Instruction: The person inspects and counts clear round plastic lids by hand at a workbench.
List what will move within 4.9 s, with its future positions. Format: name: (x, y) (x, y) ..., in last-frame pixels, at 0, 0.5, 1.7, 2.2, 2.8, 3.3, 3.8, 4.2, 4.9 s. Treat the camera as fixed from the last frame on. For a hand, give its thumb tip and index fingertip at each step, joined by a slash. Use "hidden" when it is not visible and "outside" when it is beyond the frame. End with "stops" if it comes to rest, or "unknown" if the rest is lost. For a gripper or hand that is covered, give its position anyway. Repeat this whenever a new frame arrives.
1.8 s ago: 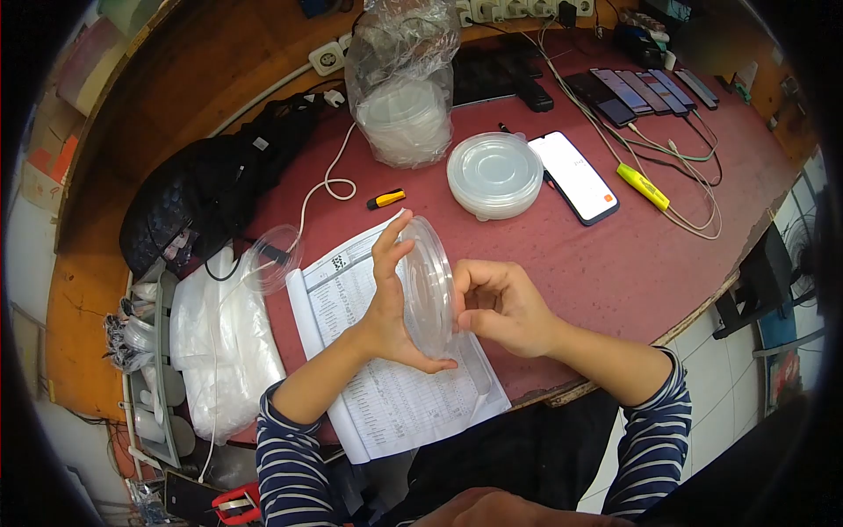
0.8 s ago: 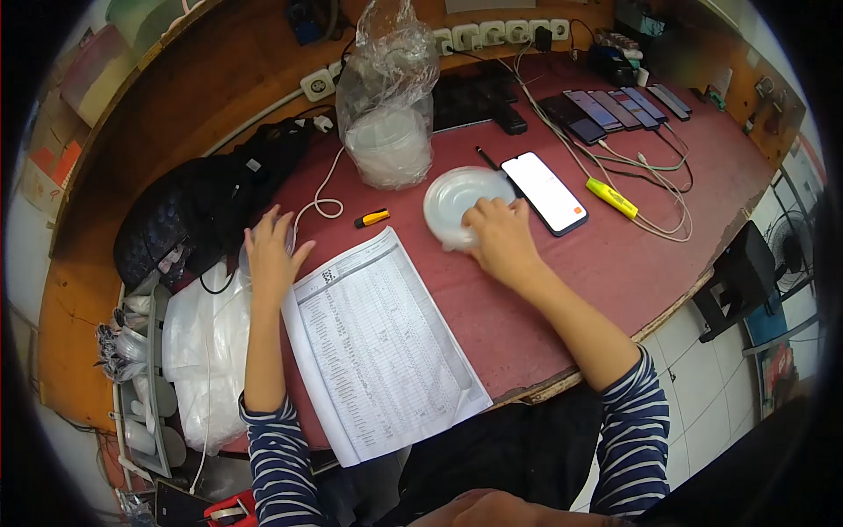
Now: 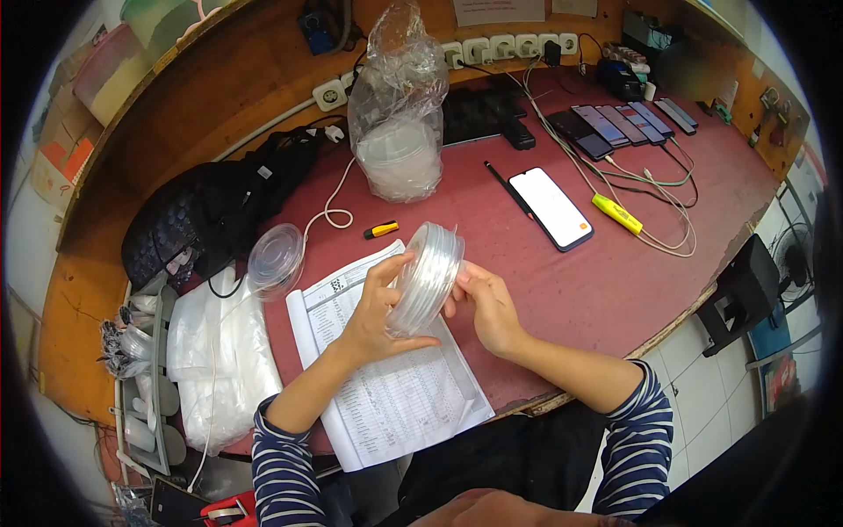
stack of clear round plastic lids: (425, 279) (441, 244) (468, 192) stops
clear round plastic lid: hidden (480, 247) (456, 268) (382, 232) (394, 261) (357, 223) (274, 254) (284, 244) (284, 244)
clear round plastic lid: hidden (484, 249) (466, 272) (478, 225) (464, 260) (463, 260) (460, 261) (438, 296) (443, 310)
left hand: (435, 336)/(407, 299) (422, 237)/(415, 241) (430, 302)/(427, 283) (348, 237)/(346, 219) (362, 255)/(373, 254) (323, 239)/(325, 240) (331, 255)/(319, 236) (438, 339)/(434, 270) (426, 371)/(442, 297)
right hand: (457, 271)/(441, 290) (484, 264)/(482, 291) (443, 307)/(457, 309) (535, 215)/(533, 241) (508, 223)/(515, 245) (507, 222)/(514, 245) (499, 231)/(497, 256) (444, 346)/(453, 350) (438, 384)/(442, 376)

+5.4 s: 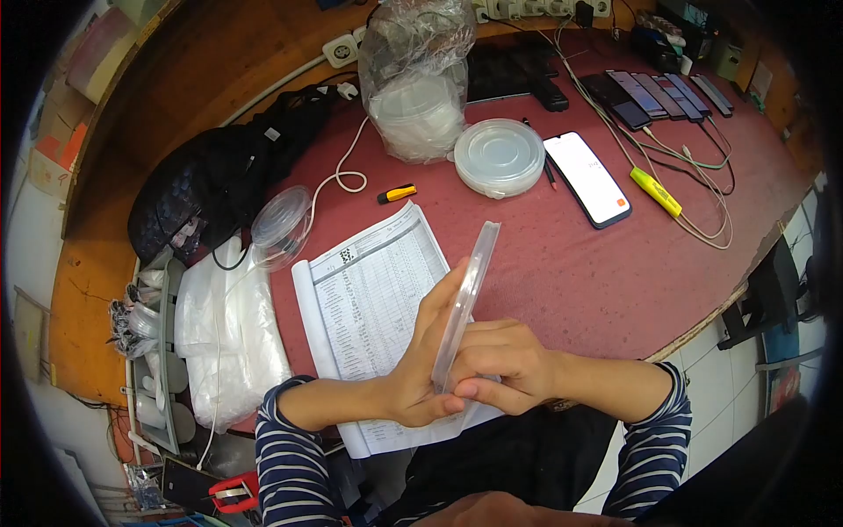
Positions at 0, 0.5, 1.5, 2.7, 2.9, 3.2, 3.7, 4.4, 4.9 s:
clear round plastic lid: (466, 307) (468, 309) (462, 281) (258, 213) (277, 216) (279, 213) (443, 275) (463, 308) (463, 308)
left hand: (462, 407)/(468, 290) (460, 409)/(467, 289) (453, 371)/(463, 298) (277, 211)/(280, 198) (304, 227)/(307, 217) (302, 227)/(307, 210) (411, 302)/(409, 242) (453, 387)/(454, 296) (452, 386)/(454, 291)
right hand: (456, 392)/(462, 383) (455, 388)/(458, 381) (448, 372)/(448, 358) (447, 310)/(450, 302) (449, 307)/(451, 301) (449, 310)/(451, 302) (441, 334)/(450, 326) (457, 378)/(467, 372) (460, 377)/(470, 371)

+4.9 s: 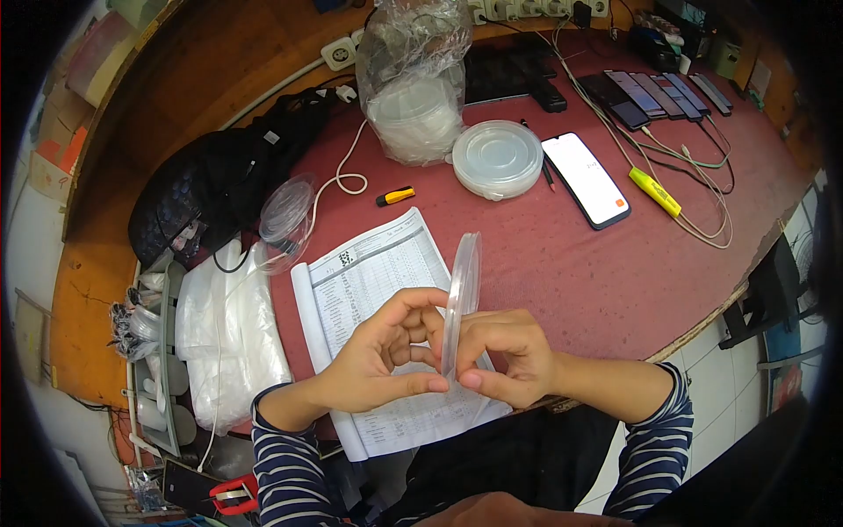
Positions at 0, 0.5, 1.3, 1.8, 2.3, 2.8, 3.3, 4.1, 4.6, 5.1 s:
stack of clear round plastic lids: (497, 158) (497, 158) (497, 158) (497, 158) (500, 166) (503, 204) (522, 211) (459, 213) (462, 210) (490, 213)
clear round plastic lid: (460, 310) (461, 309) (463, 299) (438, 256) (283, 206) stops

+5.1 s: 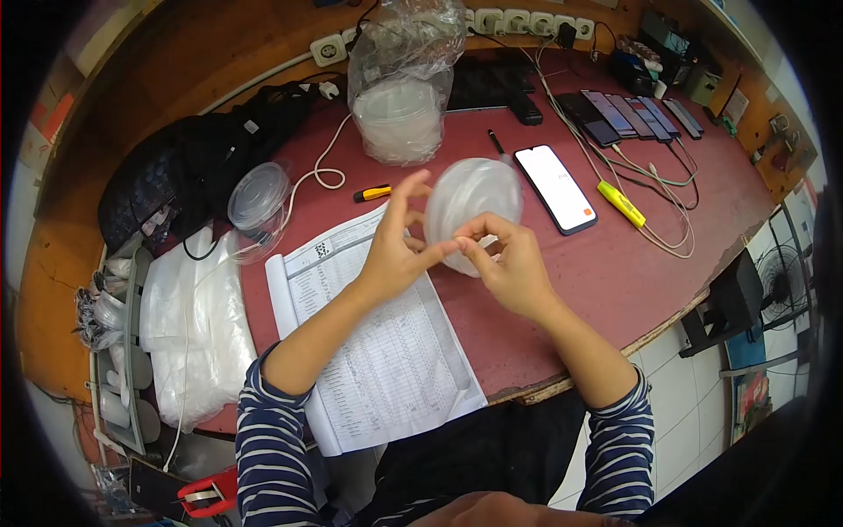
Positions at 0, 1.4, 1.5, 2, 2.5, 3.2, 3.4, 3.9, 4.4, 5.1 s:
clear round plastic lid: hidden (443, 309) (439, 313) (445, 330) (446, 325) (471, 284) (481, 271) (481, 262) (474, 253) (475, 253)
left hand: (451, 239)/(427, 175) (446, 332)/(462, 220) (429, 352)/(467, 230) (442, 387)/(491, 287) (454, 393)/(493, 291) (465, 324)/(476, 239) (465, 317)/(456, 259) (467, 323)/(440, 301) (474, 317)/(444, 307) (468, 315)/(452, 303)
right hand: (465, 241)/(466, 238) (466, 303)/(465, 296) (462, 330)/(460, 317) (455, 375)/(453, 350) (455, 378)/(452, 352) (461, 310)/(461, 300) (463, 306)/(467, 297) (457, 314)/(468, 299) (452, 322)/(473, 305) (450, 330)/(471, 306)

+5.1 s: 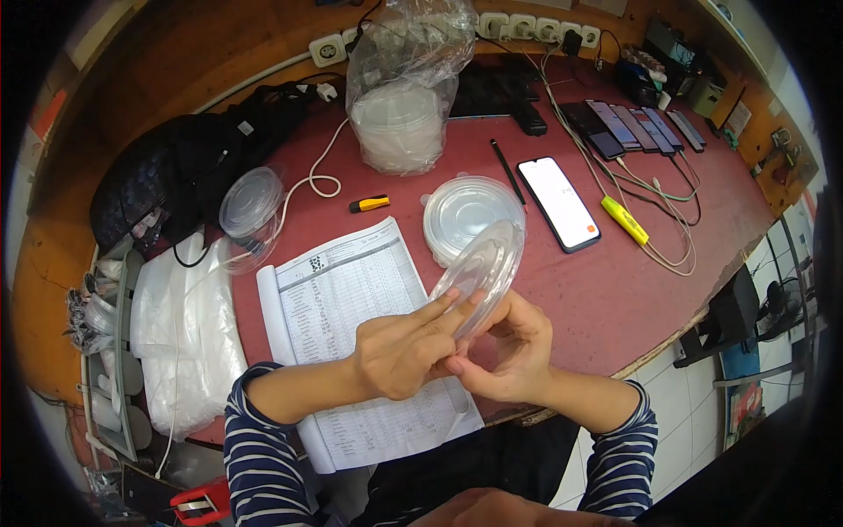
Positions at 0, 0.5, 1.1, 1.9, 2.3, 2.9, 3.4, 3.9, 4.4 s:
stack of clear round plastic lids: (473, 219) (473, 219) (473, 219) (473, 219) (473, 219) (473, 219) (473, 219) (474, 225) (462, 250)
clear round plastic lid: (478, 282) (480, 281) (478, 273) (476, 272) (476, 272) (472, 270) (447, 234) (243, 209) (249, 215)
left hand: (469, 345)/(453, 334) (456, 344)/(443, 334) (446, 327)/(444, 324) (448, 325)/(448, 325) (448, 324)/(446, 324) (456, 325)/(450, 322) (448, 301)/(459, 289) (267, 211)/(260, 202) (420, 270)/(411, 237)
right hand: (450, 364)/(473, 339) (457, 359)/(472, 331) (455, 347)/(472, 322) (458, 339)/(475, 321) (464, 336)/(475, 320) (464, 334)/(474, 317) (490, 271)/(485, 268) (484, 249)/(495, 222) (475, 287)/(490, 208)

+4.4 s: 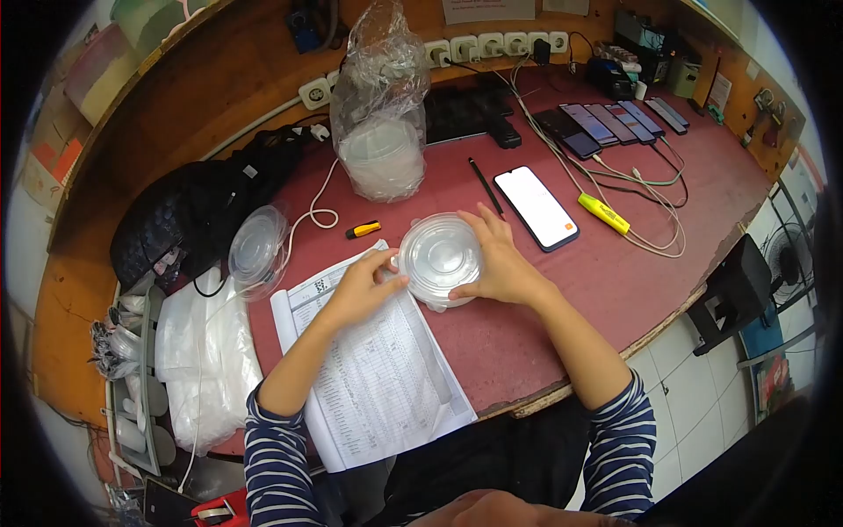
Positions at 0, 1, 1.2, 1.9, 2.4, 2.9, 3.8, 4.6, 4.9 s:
stack of clear round plastic lids: (441, 260) (424, 264) (414, 257) (453, 226) stops
clear round plastic lid: hidden hidden hidden (414, 307) (421, 312) (424, 314) (434, 298) stops
left hand: (407, 281)/(399, 254) (428, 306)/(412, 287) (426, 300)/(413, 287) (429, 361)/(422, 276) (424, 387)/(424, 312) (416, 393)/(426, 316) (407, 354)/(418, 337) (402, 370)/(420, 351) (400, 366)/(420, 350)
right hand: (456, 291)/(461, 220) (432, 287)/(450, 283) (427, 286)/(444, 292) (424, 341)/(428, 340) (423, 387)/(423, 369) (421, 385)/(423, 372) stops

